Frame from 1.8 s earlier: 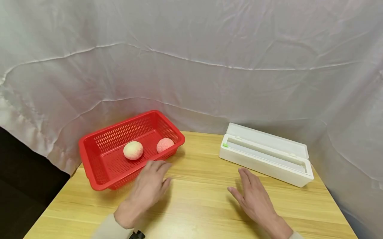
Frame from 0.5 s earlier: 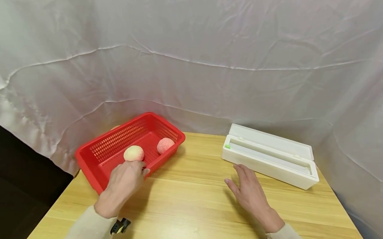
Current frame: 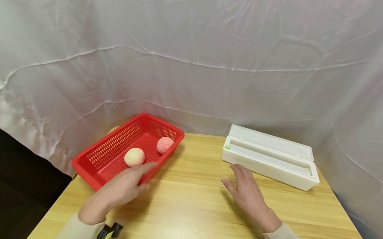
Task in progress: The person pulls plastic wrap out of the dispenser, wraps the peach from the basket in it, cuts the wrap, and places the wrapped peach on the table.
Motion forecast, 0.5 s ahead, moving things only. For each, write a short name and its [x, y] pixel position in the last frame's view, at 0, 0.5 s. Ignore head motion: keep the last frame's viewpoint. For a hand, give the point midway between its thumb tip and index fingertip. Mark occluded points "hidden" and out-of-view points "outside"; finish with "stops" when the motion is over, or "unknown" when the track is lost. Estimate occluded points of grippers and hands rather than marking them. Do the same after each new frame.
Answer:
left hand: [154, 175] [149, 182]

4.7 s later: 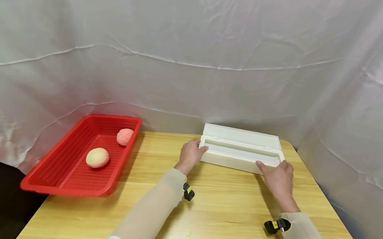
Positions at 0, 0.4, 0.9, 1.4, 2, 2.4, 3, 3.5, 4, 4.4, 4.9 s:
white plastic wrap dispenser: [241, 151] [225, 148] [217, 146] [205, 143] [200, 141] stops
left hand: [205, 143] [190, 143] [182, 143] [170, 141] [166, 141] [167, 141] [168, 141] [167, 141] [165, 138] stops
right hand: [273, 161] [259, 156] [250, 154] [239, 150] [234, 147] [235, 147] [236, 147] [237, 147] [234, 145] [234, 146] [232, 134]

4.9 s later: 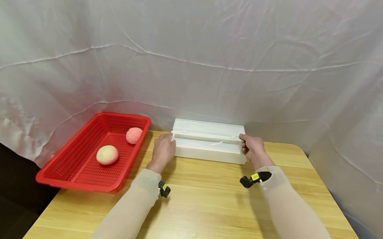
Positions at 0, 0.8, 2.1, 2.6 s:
left hand: [176, 137] [181, 144] [196, 141] [198, 134]

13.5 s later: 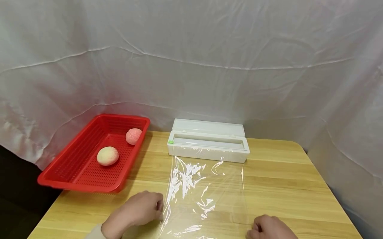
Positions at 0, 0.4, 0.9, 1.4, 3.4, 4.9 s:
yellow-pink peach: [108, 156] [108, 156] [108, 156] [108, 156] [110, 154] [188, 180]
left hand: [161, 215] [176, 188] [176, 188] [175, 186] [114, 152] [193, 181]
right hand: [252, 234] [241, 196] [238, 192] [237, 190] [223, 188] [219, 188]

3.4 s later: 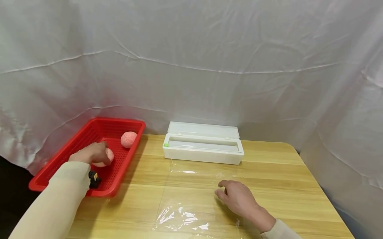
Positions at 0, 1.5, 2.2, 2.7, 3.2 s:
yellow-pink peach: [104, 157] [183, 182] [196, 205] [197, 207] [194, 213]
left hand: [109, 155] [188, 183] [197, 205] [201, 211] [199, 214]
right hand: [218, 190] [214, 190] [202, 202] [201, 212] [209, 214]

